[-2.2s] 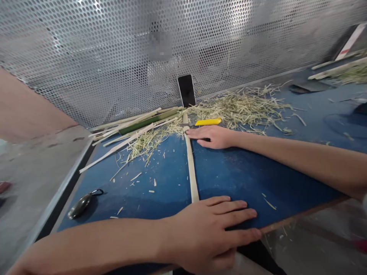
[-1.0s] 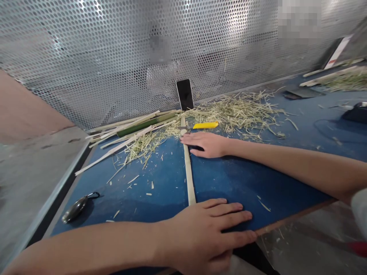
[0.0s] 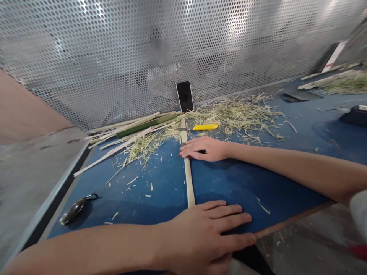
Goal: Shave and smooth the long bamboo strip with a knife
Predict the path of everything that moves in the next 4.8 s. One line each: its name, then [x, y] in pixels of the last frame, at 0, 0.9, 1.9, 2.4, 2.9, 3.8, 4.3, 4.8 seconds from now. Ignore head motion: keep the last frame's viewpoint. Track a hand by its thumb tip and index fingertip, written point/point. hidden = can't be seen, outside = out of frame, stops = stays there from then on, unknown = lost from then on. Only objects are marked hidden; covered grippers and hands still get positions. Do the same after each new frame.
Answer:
yellow-handled knife: [200, 128] [200, 128] [200, 128] [200, 128] [200, 128] [197, 127] [190, 138] [195, 144]
brown sandpaper piece: [200, 152] [194, 146] [191, 139] [190, 132] [187, 139] [196, 149] stops
right hand: [189, 155]/[179, 158] [187, 150]/[177, 151] [189, 150]/[178, 155] [187, 143]/[178, 144] [187, 151]/[178, 155] [199, 129]/[196, 126] [196, 135]/[194, 138] [198, 143]/[203, 144]

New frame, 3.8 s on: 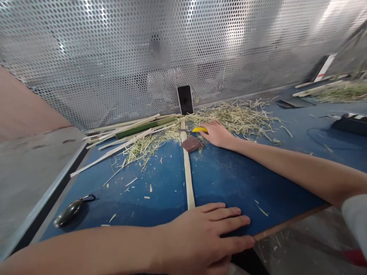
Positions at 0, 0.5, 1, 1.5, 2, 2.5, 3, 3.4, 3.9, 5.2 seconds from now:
long pale bamboo strip: [187, 165] [187, 165] [188, 166] [188, 166] [187, 165] [188, 165] [188, 165] [190, 156] stops
yellow-handled knife: [197, 130] [190, 140] [195, 146] [199, 153] [201, 158] [200, 159] [200, 160] [201, 152] [202, 160] [204, 146]
left hand: [233, 265]/[256, 245] [230, 261]/[257, 246] [232, 264]/[256, 245] [233, 263]/[255, 246] [231, 260]/[254, 246] [232, 264]/[254, 249] [230, 261]/[251, 247] [234, 268]/[253, 254] [227, 243]/[244, 214] [224, 229]/[233, 199]
right hand: [199, 132]/[196, 129] [196, 137]/[194, 141] [198, 145]/[203, 147] [201, 155]/[205, 153] [201, 148]/[208, 155] [198, 148]/[205, 153] [202, 153]/[203, 152] [203, 144]/[205, 145] [203, 153]/[204, 153] [200, 143]/[213, 150]

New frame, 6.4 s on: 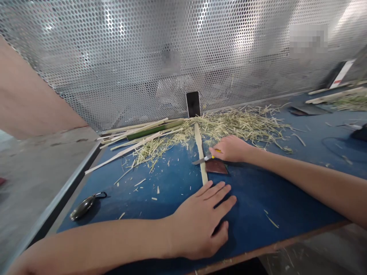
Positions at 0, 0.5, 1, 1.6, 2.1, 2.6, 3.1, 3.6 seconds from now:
yellow-handled knife: [211, 157] [213, 156] [213, 148] [210, 140] [216, 137] [216, 137] [209, 139] [218, 136]
left hand: [227, 226]/[239, 199] [230, 231]/[242, 200] [232, 233]/[240, 201] [241, 219]/[247, 200] [244, 209]/[232, 211] [239, 204]/[226, 214] [238, 201]/[226, 212] [238, 205]/[226, 214]
right hand: [210, 149]/[221, 155] [212, 148]/[223, 154] [215, 140]/[224, 148] [211, 133]/[220, 144] [204, 156]/[209, 153] [211, 165]/[216, 159] [206, 148]/[199, 139] [218, 137]/[219, 134]

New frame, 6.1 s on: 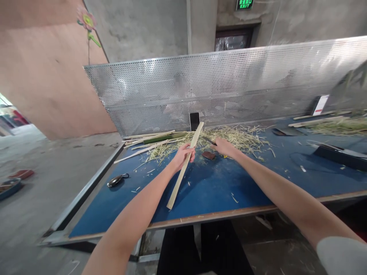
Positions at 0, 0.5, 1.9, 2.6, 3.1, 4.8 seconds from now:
yellow-handled knife: [214, 140] [215, 136] [217, 128] [199, 147] [199, 149] [208, 146]
left hand: [197, 150]/[193, 149] [197, 147]/[197, 144] [192, 143]/[195, 138] [190, 144]/[192, 142] unknown

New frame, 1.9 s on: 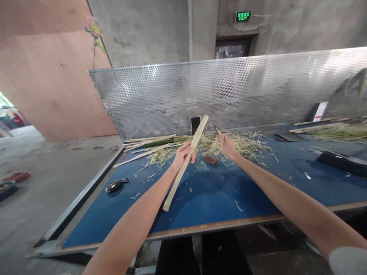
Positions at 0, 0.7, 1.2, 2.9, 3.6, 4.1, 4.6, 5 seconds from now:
long pale bamboo strip: [186, 161] [185, 166] hidden [191, 172] [187, 170] [188, 171] [190, 170] [190, 168]
yellow-handled knife: [219, 133] [201, 152] [201, 153] [210, 151] [204, 151] [204, 151] [225, 135] [210, 145]
right hand: [220, 134]/[217, 139] [200, 149]/[203, 157] [204, 152]/[204, 151] [211, 146]/[214, 151] [206, 147]/[210, 154] [207, 148]/[211, 152] [226, 132]/[229, 141] [213, 140]/[215, 149]

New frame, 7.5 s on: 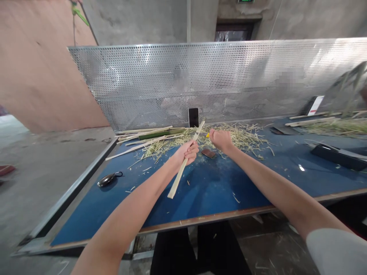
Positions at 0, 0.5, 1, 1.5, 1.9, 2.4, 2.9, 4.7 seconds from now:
yellow-handled knife: [207, 136] [208, 136] [208, 139] [207, 139] [204, 138] [205, 137] [210, 137] [214, 134]
left hand: [196, 141]/[196, 144] [196, 140]/[195, 145] [195, 143]/[194, 149] [193, 147]/[194, 151] [195, 148]/[196, 152] [197, 149]/[197, 153] [200, 148]/[198, 153] [186, 145]/[186, 146]
right hand: [212, 131]/[215, 138] [211, 131]/[215, 138] [209, 134]/[211, 143] [198, 142]/[208, 146] [196, 141]/[204, 146] [198, 143]/[204, 147] [204, 144]/[209, 145] [209, 135]/[216, 144]

